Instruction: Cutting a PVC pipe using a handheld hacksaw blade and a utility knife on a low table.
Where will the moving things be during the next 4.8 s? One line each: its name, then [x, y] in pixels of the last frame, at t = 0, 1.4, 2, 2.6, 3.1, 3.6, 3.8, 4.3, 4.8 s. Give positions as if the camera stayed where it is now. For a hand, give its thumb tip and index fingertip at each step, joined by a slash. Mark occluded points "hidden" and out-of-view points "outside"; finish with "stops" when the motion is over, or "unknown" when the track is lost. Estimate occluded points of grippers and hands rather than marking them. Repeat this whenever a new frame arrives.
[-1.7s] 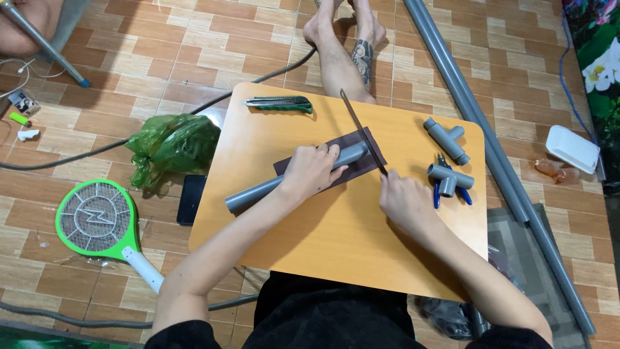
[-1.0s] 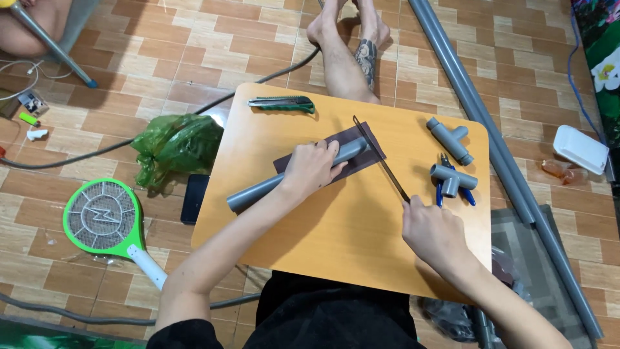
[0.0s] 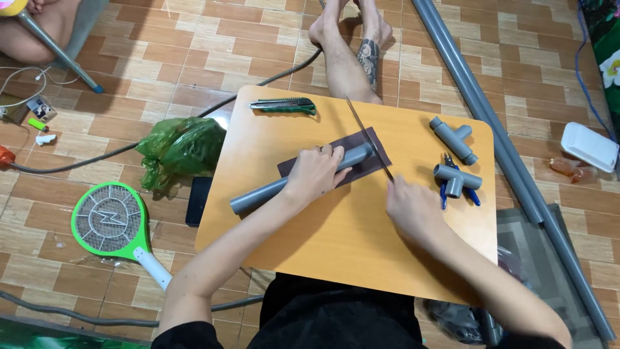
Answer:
hacksaw blade: [370, 139] [363, 130] stops
left hand: [346, 168]/[330, 158] [347, 181]/[328, 155] [347, 179]/[331, 151] [346, 178]/[336, 148] [345, 176]/[332, 150] stops
right hand: [391, 185]/[400, 194] [380, 178]/[394, 186] stops

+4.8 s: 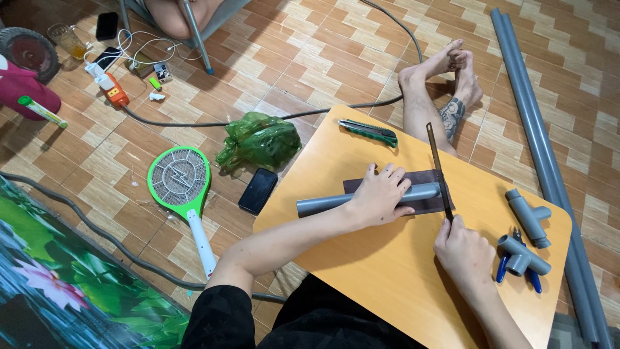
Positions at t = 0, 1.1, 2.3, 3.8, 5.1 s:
hacksaw blade: [440, 173] [443, 191] [442, 182] stops
right hand: [448, 221]/[456, 234] [452, 243]/[461, 257] [449, 233]/[459, 200] stops

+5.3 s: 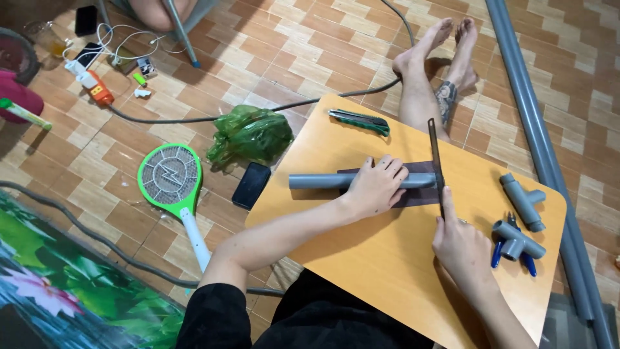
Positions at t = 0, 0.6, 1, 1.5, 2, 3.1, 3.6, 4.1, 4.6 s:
left hand: [401, 189]/[401, 170] [401, 187]/[400, 170] [401, 188]/[400, 172] [408, 199]/[418, 163] [406, 200]/[397, 172] [410, 207]/[410, 164] [414, 198]/[432, 187] [415, 199]/[426, 191] [401, 190]/[404, 169]

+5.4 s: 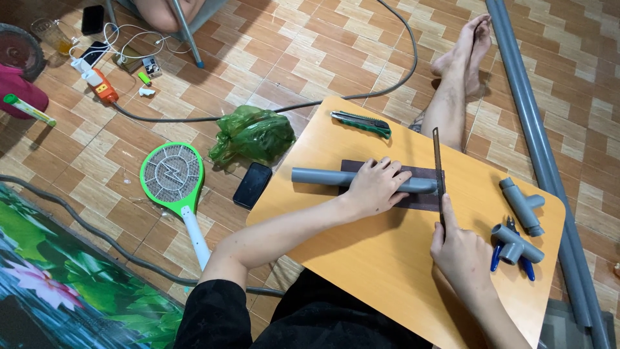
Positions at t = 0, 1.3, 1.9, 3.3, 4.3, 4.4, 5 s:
left hand: [402, 192]/[406, 172] [402, 192]/[407, 172] [408, 195]/[412, 169] [415, 187]/[412, 170] [405, 195]/[406, 177] stops
right hand: [444, 225]/[455, 195] [444, 225]/[458, 196] [444, 225]/[457, 196] [440, 215]/[444, 186] [438, 228]/[450, 197] stops

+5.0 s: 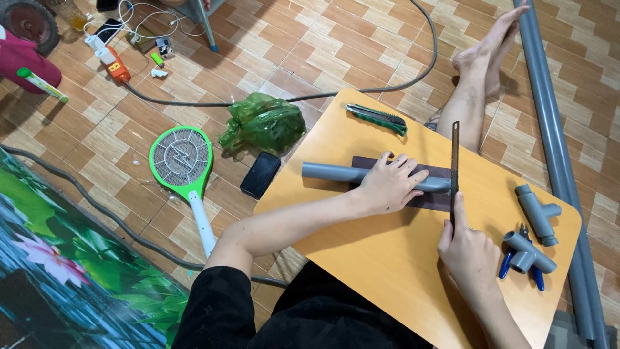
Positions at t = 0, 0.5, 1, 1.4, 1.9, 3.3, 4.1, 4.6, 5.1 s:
left hand: [419, 191]/[424, 170] [419, 191]/[423, 171] [416, 192]/[423, 171] [418, 192]/[423, 171] [415, 192]/[423, 170] [414, 201]/[409, 195] [412, 203]/[410, 201] [416, 197]/[416, 190] [416, 211]/[411, 202]

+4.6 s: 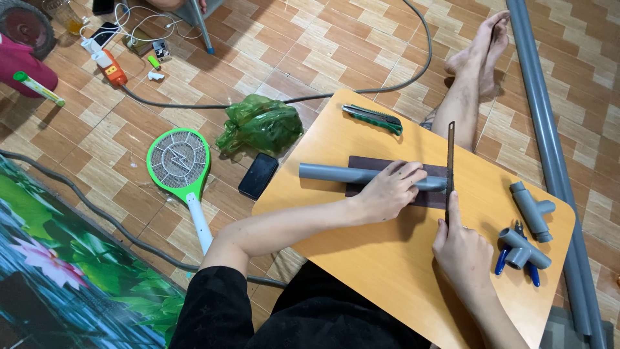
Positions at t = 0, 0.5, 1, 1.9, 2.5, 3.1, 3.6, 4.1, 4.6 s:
left hand: [411, 196]/[410, 189] [411, 210]/[406, 201] [410, 209]/[416, 202] [413, 237]/[403, 230] [248, 5]/outside [423, 185]/[414, 169] stops

